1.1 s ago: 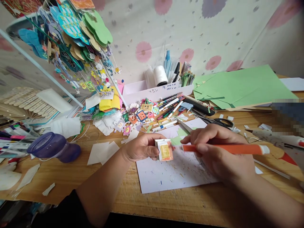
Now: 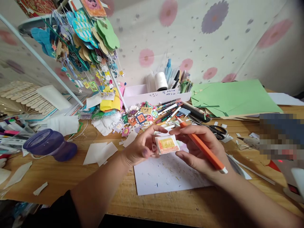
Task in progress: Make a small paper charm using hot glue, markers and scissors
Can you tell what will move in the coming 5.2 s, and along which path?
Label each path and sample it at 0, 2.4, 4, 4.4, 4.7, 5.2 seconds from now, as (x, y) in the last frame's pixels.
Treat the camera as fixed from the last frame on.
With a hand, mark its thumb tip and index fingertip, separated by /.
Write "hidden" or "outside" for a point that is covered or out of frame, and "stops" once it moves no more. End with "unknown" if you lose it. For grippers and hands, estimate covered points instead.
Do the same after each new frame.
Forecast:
small orange and yellow square paper charm: (167, 144) (162, 140) (162, 141) (162, 142) (162, 142) (164, 140)
orange marker: (202, 146) (216, 147) hidden hidden hidden (200, 140)
left hand: (154, 157)/(166, 134) (166, 149)/(161, 133) stops
right hand: (177, 153)/(182, 134) (198, 145)/(196, 142) unknown

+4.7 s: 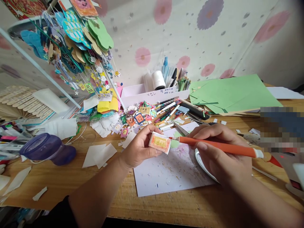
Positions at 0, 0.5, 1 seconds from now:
small orange and yellow square paper charm: (160, 142) (162, 140) (165, 139)
left hand: (165, 153)/(160, 136) (165, 151)/(166, 133) (163, 146)/(162, 130)

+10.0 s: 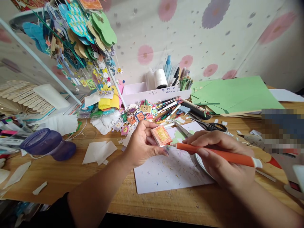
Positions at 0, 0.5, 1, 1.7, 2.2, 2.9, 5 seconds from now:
small orange and yellow square paper charm: (161, 136) (161, 134) (162, 134) (166, 140) (167, 145) (167, 147) (165, 142)
left hand: (171, 154)/(154, 129) (169, 151)/(154, 127) (168, 152)/(156, 127) (167, 160)/(163, 131) (166, 164)/(166, 135) (165, 166)/(167, 137) (164, 160)/(163, 133)

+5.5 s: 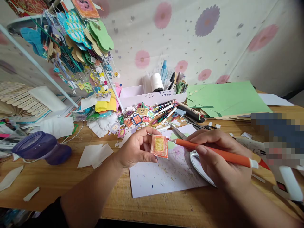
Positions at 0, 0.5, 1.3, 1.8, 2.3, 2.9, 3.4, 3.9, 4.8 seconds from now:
small orange and yellow square paper charm: (159, 146) (160, 147) (164, 148) (163, 139) (156, 137) (154, 137) (153, 136) (152, 136) (154, 138)
orange marker: (213, 153) (217, 151) (190, 138) (188, 137) (202, 136) (205, 154) (205, 150) (205, 154) (209, 154)
left hand: (159, 163)/(158, 138) (159, 165)/(159, 137) (163, 159)/(161, 136) (169, 163)/(159, 131) (161, 146)/(154, 132) (160, 146)/(154, 132) (158, 145)/(152, 129) (157, 146)/(151, 129) (158, 149)/(152, 132)
right hand: (198, 148)/(196, 146) (201, 145)/(197, 145) (174, 138)/(174, 130) (172, 135)/(175, 130) (199, 135)/(186, 120) (192, 151)/(190, 150) (195, 146)/(194, 145) (194, 153)/(191, 150) (198, 151)/(195, 149)

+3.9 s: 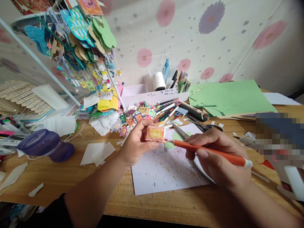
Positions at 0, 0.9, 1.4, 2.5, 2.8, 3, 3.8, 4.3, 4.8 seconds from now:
small orange and yellow square paper charm: (155, 134) (157, 136) (157, 138) (167, 138) (162, 138) (160, 135) (160, 139) (162, 143) (161, 143)
orange marker: (209, 152) (214, 152) (213, 149) (192, 137) (195, 137) (220, 139) (215, 145) (217, 141) (214, 145)
left hand: (160, 144)/(154, 127) (161, 147)/(155, 130) (163, 149)/(156, 131) (170, 155)/(163, 129) (168, 150)/(161, 129) (163, 148)/(160, 127) (163, 153)/(161, 130) (163, 158)/(163, 132) (163, 159)/(162, 132)
right hand: (198, 151)/(195, 148) (202, 149)/(199, 147) (202, 146)/(201, 145) (176, 135)/(179, 129) (183, 134)/(180, 123) (209, 137)/(199, 129) (204, 141)/(203, 142) (206, 138)/(207, 142) (204, 139)/(206, 142)

